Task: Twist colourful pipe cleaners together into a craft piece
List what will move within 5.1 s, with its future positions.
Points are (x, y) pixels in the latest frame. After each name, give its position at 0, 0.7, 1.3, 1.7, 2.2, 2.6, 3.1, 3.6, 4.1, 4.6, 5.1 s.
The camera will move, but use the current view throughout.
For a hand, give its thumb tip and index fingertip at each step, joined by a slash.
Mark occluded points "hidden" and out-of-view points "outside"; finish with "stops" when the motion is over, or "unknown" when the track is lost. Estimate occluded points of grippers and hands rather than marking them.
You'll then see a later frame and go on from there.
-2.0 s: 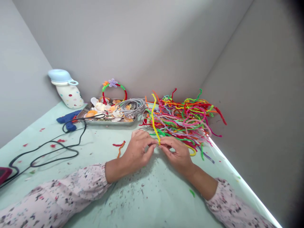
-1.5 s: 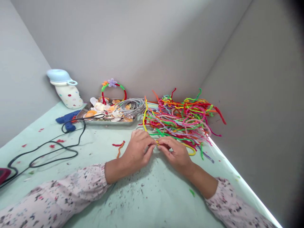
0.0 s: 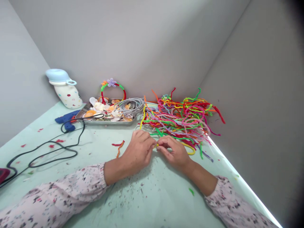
long yellow pipe cleaner: (142, 122) (143, 122) (143, 122) (143, 122) (166, 120) (164, 118) (138, 129) (139, 121) (160, 137) (242, 117) (146, 177)
grey headband with green and pink wrapping: (157, 145) (157, 145) (157, 145) (158, 143) (180, 127) (185, 131) (169, 137) (174, 133) (175, 129) (171, 138) (155, 143)
left hand: (153, 145)/(156, 147) (154, 144)/(155, 148) (155, 144)/(155, 148) (156, 144)/(156, 147) (150, 140)/(151, 132) (152, 142)/(155, 137) (155, 147)/(160, 145) (144, 141)/(152, 127) (153, 145)/(159, 137) (156, 144)/(160, 143) (156, 145)/(155, 144)
right hand: (159, 147)/(158, 145) (159, 147)/(156, 146) (160, 147)/(156, 145) (161, 146)/(157, 143) (178, 132)/(175, 131) (185, 136)/(180, 134) (171, 140)/(167, 141) (175, 132)/(172, 134) (176, 131)/(174, 133) (172, 132)/(169, 134) (158, 143)/(156, 150)

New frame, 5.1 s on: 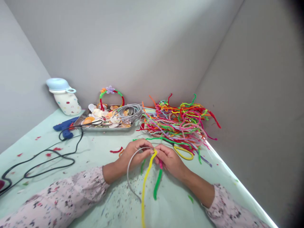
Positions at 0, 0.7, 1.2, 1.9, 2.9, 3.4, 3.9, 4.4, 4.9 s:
long yellow pipe cleaner: (144, 185) (158, 191) (141, 186) (166, 99) (139, 116) (162, 105) (142, 116) (136, 127) (136, 127)
left hand: (153, 151)/(153, 150) (153, 152)/(151, 150) (153, 152)/(150, 152) (151, 151)/(147, 153) (149, 152)/(146, 155) (149, 152)/(152, 150) (150, 152)/(155, 151) stops
right hand: (155, 149)/(154, 156) (156, 153)/(155, 152) (155, 154)/(155, 155) (154, 154)/(153, 154) (153, 156)/(152, 157) (154, 152)/(155, 154) (155, 153)/(156, 154) stops

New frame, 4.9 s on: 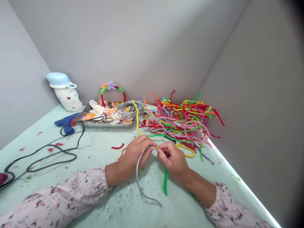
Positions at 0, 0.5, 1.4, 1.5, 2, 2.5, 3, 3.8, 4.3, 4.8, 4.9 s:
long yellow pipe cleaner: (138, 124) (138, 124) (138, 124) (138, 124) (138, 125) (137, 126) (126, 132) (113, 146) (108, 181) (113, 178) (114, 178)
grey headband with green and pink wrapping: (153, 147) (154, 147) (154, 148) (154, 147) (154, 148) (154, 144) (163, 142) stops
right hand: (159, 150)/(159, 151) (159, 150)/(159, 150) (159, 151)/(158, 151) (159, 151)/(158, 151) (159, 151)/(156, 151) (161, 148)/(158, 146) (163, 144)/(162, 148) (157, 147)/(158, 151) stops

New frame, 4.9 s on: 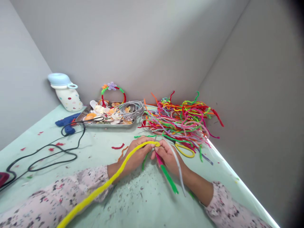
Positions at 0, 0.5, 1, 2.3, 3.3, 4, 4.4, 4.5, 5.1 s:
long yellow pipe cleaner: (114, 178) (136, 183) (141, 183) (125, 181) (136, 180) (134, 181) (134, 179) (132, 179) (131, 178)
grey headband with green and pink wrapping: (161, 142) (155, 146) (153, 146) (148, 145) (149, 144) (151, 143) stops
left hand: (153, 144)/(156, 148) (153, 144)/(152, 150) (153, 145)/(152, 149) (149, 148)/(151, 149) (148, 149)/(154, 147) (153, 147)/(157, 146) (153, 146)/(158, 145) stops
right hand: (155, 146)/(155, 152) (153, 149)/(154, 153) (153, 149)/(154, 153) (153, 153)/(152, 153) (154, 152)/(155, 153) (156, 151)/(156, 152) stops

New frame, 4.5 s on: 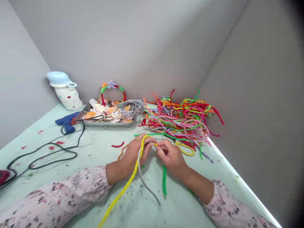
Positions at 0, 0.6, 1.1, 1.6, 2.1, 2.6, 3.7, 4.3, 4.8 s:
long yellow pipe cleaner: (133, 176) (131, 176) (131, 174) (135, 138) (174, 119) (160, 118) (155, 119) (154, 121) (160, 120)
grey headband with green and pink wrapping: (152, 142) (152, 142) (150, 146) (148, 153) (164, 140) (159, 143) (149, 142) (158, 140) (161, 138)
left hand: (153, 144)/(158, 142) (154, 142)/(156, 145) (150, 144)/(157, 134) (138, 126)/(140, 120) (152, 140)/(153, 133) (158, 145)/(158, 149) (153, 144)/(152, 150) (152, 145)/(156, 152) (158, 143)/(160, 143)
right hand: (156, 148)/(157, 149) (157, 148)/(157, 149) (155, 151)/(156, 152) (154, 157)/(155, 158) (162, 142)/(161, 144) (157, 146)/(157, 149) (155, 147)/(155, 150) (157, 144)/(157, 147) (157, 146)/(156, 150)

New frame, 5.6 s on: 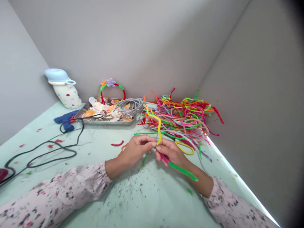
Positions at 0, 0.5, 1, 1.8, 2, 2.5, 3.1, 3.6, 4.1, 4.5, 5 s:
long yellow pipe cleaner: (160, 120) (149, 126) (141, 130) (138, 133) (139, 144) (177, 121) (137, 145) (130, 123) (134, 115) (135, 123) (126, 136)
grey headband with green and pink wrapping: (159, 136) (158, 139) (150, 142) (152, 143) (153, 144) (151, 139) (149, 142) (148, 141) (148, 142) (151, 138) (154, 144)
left hand: (157, 144)/(158, 145) (155, 143)/(154, 147) (154, 143)/(152, 145) (158, 146)/(155, 147) (158, 148)/(155, 150) (156, 143)/(154, 144) (154, 141)/(152, 142) (152, 140)/(151, 145) (151, 143)/(151, 146) (154, 142)/(153, 139) (156, 143)/(151, 145)
right hand: (156, 147)/(154, 149) (154, 145)/(157, 150) (154, 148)/(156, 151) (157, 146)/(156, 139) (156, 153)/(158, 151) (177, 129)/(171, 133) (154, 145)/(154, 147) (155, 146)/(154, 148) (155, 148)/(152, 148) (158, 141)/(157, 144) (157, 147)/(157, 148)

